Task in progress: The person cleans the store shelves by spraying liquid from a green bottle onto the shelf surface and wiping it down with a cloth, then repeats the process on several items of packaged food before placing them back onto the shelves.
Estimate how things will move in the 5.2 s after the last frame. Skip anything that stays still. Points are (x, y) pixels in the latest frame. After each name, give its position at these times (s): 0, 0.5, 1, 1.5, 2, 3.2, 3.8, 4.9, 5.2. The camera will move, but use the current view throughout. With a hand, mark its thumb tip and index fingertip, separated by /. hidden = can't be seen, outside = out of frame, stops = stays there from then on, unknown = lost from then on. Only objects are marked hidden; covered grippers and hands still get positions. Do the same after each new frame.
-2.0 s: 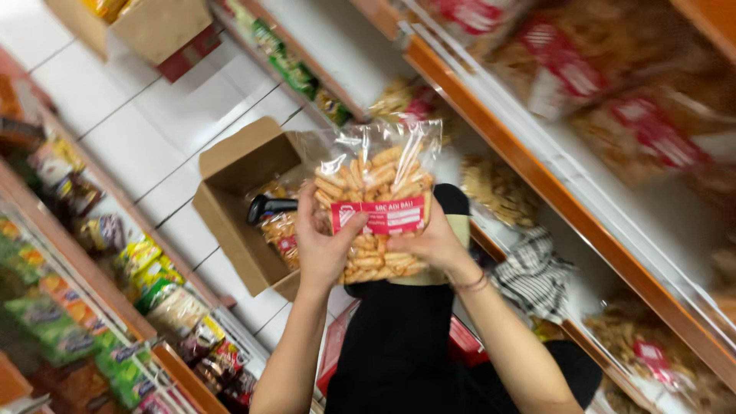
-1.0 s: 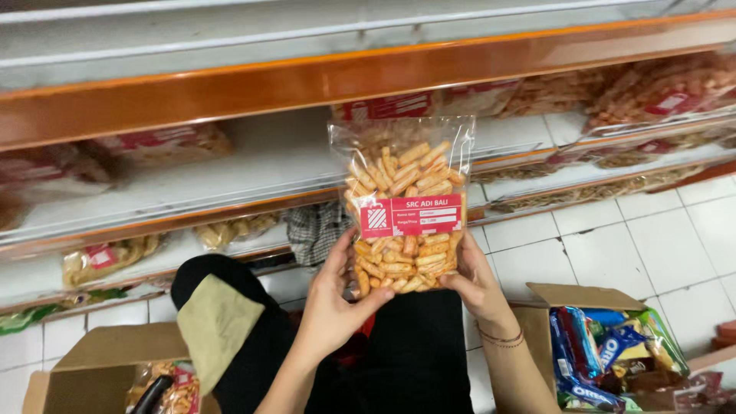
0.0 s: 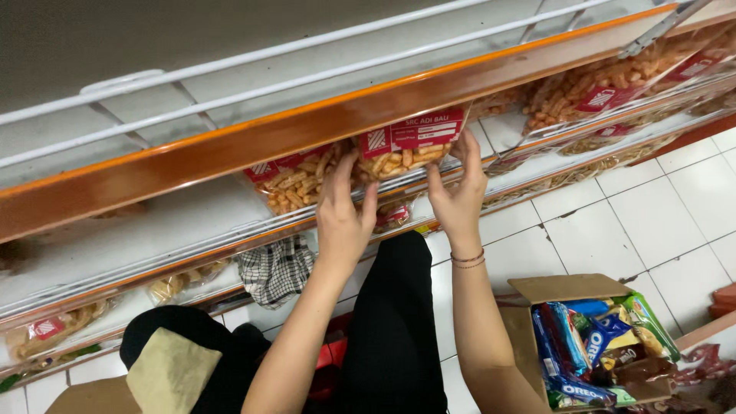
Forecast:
clear bag of orange snack sticks with red label: outside outside outside outside outside (164, 387) outside (281, 345) (283, 347)
pale green cloth: (171, 371) (171, 371) (171, 371) (171, 371) (171, 371) (171, 371) (171, 371) (158, 399) (148, 412)
left hand: (374, 183)/(353, 153) (369, 181)/(367, 150) (319, 268)/(301, 239) outside outside (155, 412)/outside outside outside outside
right hand: (431, 166)/(459, 129) (406, 164)/(438, 131) (366, 208)/(381, 185) outside/(68, 412) outside outside outside (251, 333)/(244, 318) (267, 327)/(259, 320)

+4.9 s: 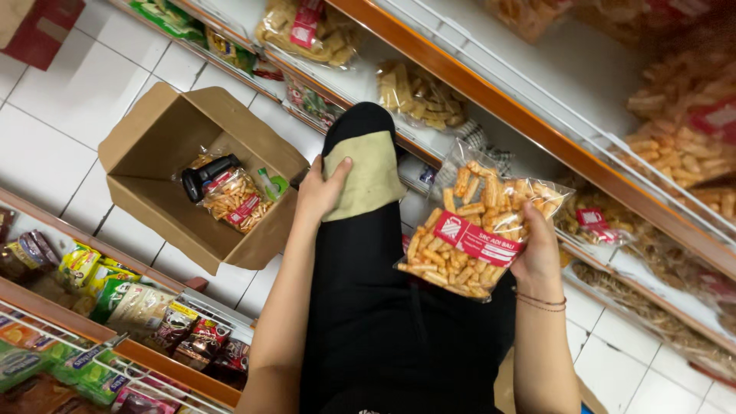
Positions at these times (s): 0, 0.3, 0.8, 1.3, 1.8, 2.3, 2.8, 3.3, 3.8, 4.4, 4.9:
clear bag of orange snack sticks with red label: (477, 232) (469, 235) (460, 216) (494, 190) (519, 178) (502, 183) (545, 225) (508, 212) (498, 183) (521, 186) (513, 232)
pale green cloth: (363, 175) (357, 176) (478, 171) (518, 180) (429, 231) (412, 230) (482, 250) (503, 210) (515, 203) (397, 194) (337, 172)
left hand: (348, 161)/(311, 151) (351, 171)/(346, 169) (486, 240)/(521, 209) (526, 238)/(546, 186) (433, 259)/(458, 252) (435, 216)/(430, 178) (462, 272)/(499, 278) (499, 276)/(528, 243) (513, 250)/(542, 209) (388, 216)/(415, 202) (417, 201)/(416, 156)
right hand: (526, 204)/(514, 187) (527, 211)/(510, 200) (507, 219)/(494, 194) (541, 204)/(522, 175) (646, 204)/(605, 153) (612, 209)/(585, 168) (623, 258)/(598, 216) (555, 256)/(542, 197) (567, 218)/(545, 169) (613, 202)/(594, 155) (609, 244)/(577, 205)

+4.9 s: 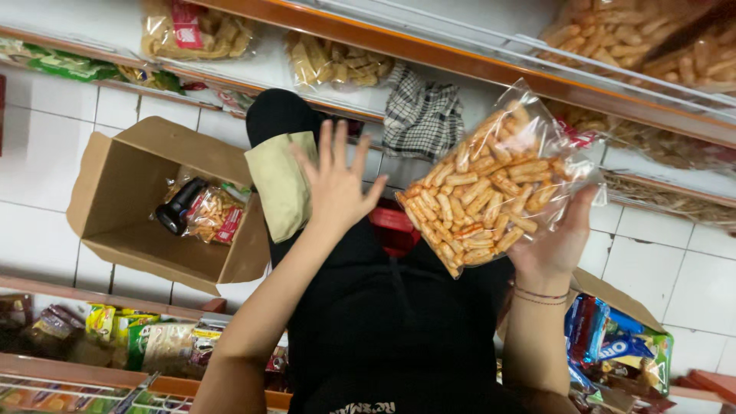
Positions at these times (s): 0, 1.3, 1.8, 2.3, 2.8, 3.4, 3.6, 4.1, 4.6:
clear bag of orange snack sticks with red label: (492, 190) (522, 201) (583, 206) (515, 189) (542, 189) (530, 194) (490, 237) (505, 234) (560, 202)
black and white checkered cloth: (421, 115) (491, 175) (418, 193) (428, 196) (482, 229) (506, 217) (477, 151) (433, 117) (439, 130)
left hand: (384, 181)/(365, 133) (489, 231)/(491, 190) (379, 183)/(421, 181) (458, 236)/(460, 202) (449, 258)/(478, 260) (489, 255)/(522, 238) (480, 190)/(475, 155) (423, 161)/(452, 115) (524, 235)/(520, 169)
right hand: (598, 184)/(556, 142) (565, 211)/(531, 160) (709, 255)/(700, 195) (575, 211)/(573, 167) (561, 222)/(551, 191) (539, 237)/(536, 199) (529, 242)/(508, 214) (563, 244)/(538, 215) (569, 252)/(589, 205)

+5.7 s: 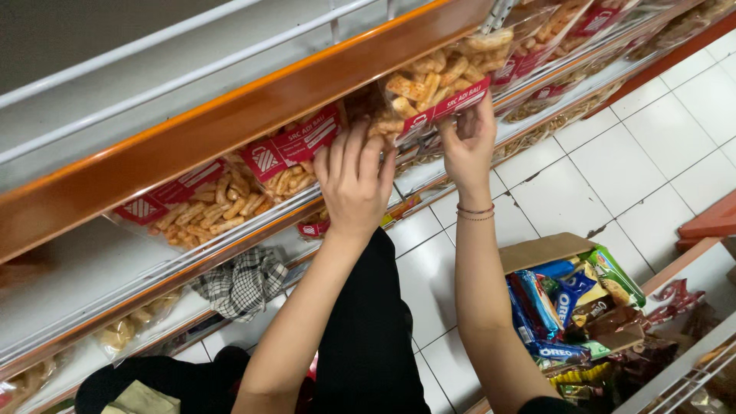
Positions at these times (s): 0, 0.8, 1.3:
clear bag of orange snack sticks with red label: (443, 90) (404, 91) (398, 86)
left hand: (392, 150)/(376, 137) (365, 135)/(351, 103) (293, 181)/(261, 156)
right hand: (436, 114)/(460, 74) (370, 133)/(407, 85) (348, 134)/(382, 90)

